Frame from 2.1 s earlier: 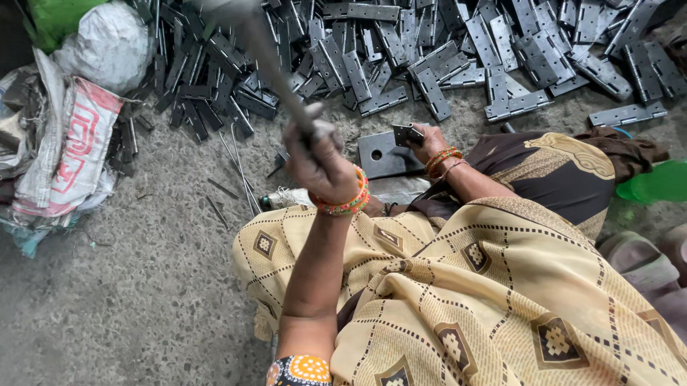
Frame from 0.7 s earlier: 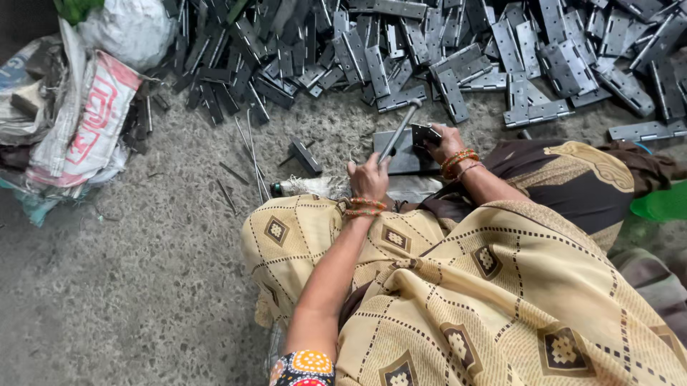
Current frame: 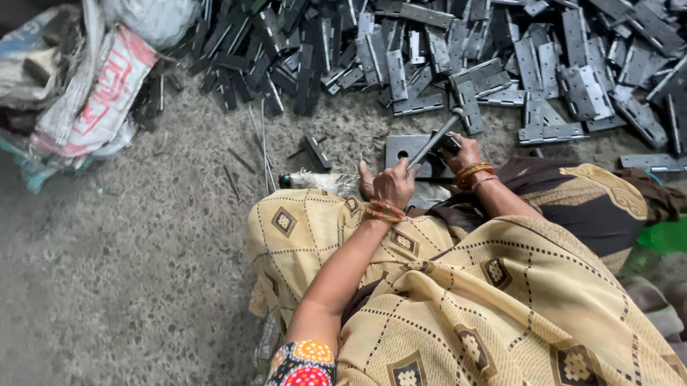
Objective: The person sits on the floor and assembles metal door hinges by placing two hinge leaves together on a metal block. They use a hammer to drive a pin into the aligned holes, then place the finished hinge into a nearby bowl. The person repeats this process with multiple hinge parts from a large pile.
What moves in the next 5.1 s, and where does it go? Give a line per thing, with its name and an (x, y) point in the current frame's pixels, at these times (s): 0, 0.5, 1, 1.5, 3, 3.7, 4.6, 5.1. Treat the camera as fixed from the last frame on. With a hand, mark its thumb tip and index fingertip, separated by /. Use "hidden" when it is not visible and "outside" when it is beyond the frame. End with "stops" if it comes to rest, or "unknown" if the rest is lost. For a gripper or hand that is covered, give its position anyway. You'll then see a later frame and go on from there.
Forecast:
long steel bolt used as a hammer: (432, 143) (346, 133) (359, 147) (378, 151) stops
dark steel door hinge: (445, 144) (438, 151) (435, 152) (433, 158) (278, 145) (306, 144) (327, 157) (327, 157)
shiny steel door hinge: hidden hidden hidden hidden hidden hidden (312, 108) (330, 152)
left hand: (416, 167)/(408, 163) (349, 149)/(350, 157) (365, 166)/(357, 166) (405, 157)/(399, 151) (288, 153)/(285, 156) (331, 133)/(322, 128) (303, 124)/(301, 121) (318, 159)/(317, 155)
right hand: (440, 148)/(444, 136) (441, 153)/(446, 143) (440, 141)/(446, 142) (444, 143)/(445, 145) (425, 153)/(427, 152) (477, 113)/(475, 113) (457, 124)/(454, 124) (455, 124)/(453, 124)

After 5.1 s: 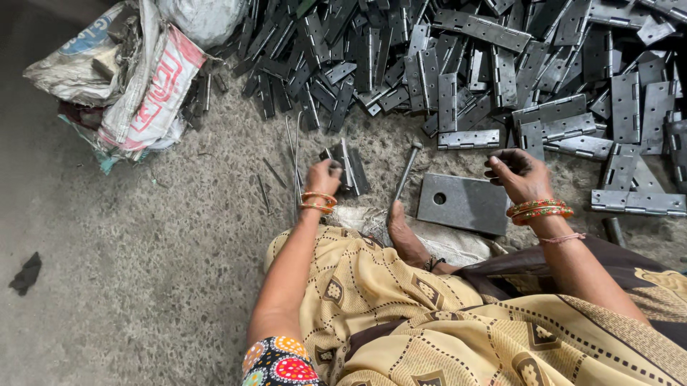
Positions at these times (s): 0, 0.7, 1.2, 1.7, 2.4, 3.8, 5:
long steel bolt used as a hammer: (405, 177) (405, 177) (405, 177) (405, 177) (405, 177) (405, 177) (164, 175)
shiny steel door hinge: (349, 167) (368, 169) stops
dark steel door hinge: (342, 104) (342, 104) (330, 104) (382, 126) (447, 184) (471, 161) (470, 168)
left hand: (338, 170)/(337, 166) (343, 129)/(331, 114) (333, 119)/(322, 112) (385, 132)/(387, 133) (441, 199)/(432, 195) (389, 191)/(386, 185) (285, 228)/(302, 198)
right hand: (494, 160)/(493, 158) (493, 164)/(492, 163) (487, 163)/(487, 163) (482, 159)/(484, 159) (482, 149)/(499, 141) (477, 161)/(478, 154) (466, 177)/(466, 166)

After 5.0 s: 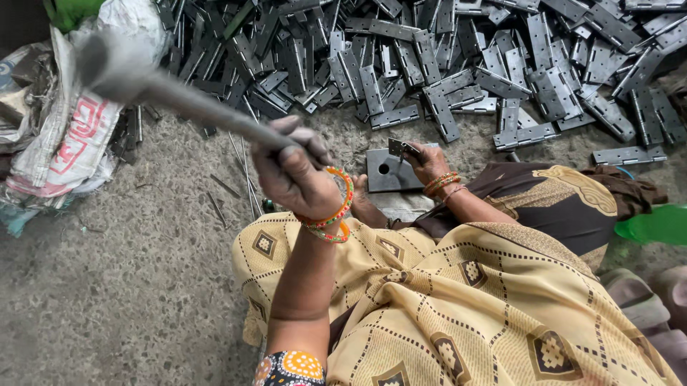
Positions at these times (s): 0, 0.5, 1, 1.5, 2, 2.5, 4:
long steel bolt used as a hammer: (193, 104) (398, 144) (377, 137) (315, 82) (398, 153) (364, 144) (327, 150)
dark steel door hinge: (405, 149) (414, 151) (409, 150) (409, 150) (413, 150) (400, 153) (355, 174)
left hand: (292, 157)/(300, 134) (385, 170)/(383, 169) (383, 158)/(383, 146) (344, 150)/(347, 140) (386, 177)/(378, 176) (369, 169)/(370, 166) (328, 170)/(328, 182)
right hand: (404, 155)/(401, 146) (409, 158)/(405, 148) (410, 157)/(406, 147) (410, 157)/(405, 145) (408, 158)/(406, 151) (403, 160)/(398, 148) (396, 166)/(395, 159)

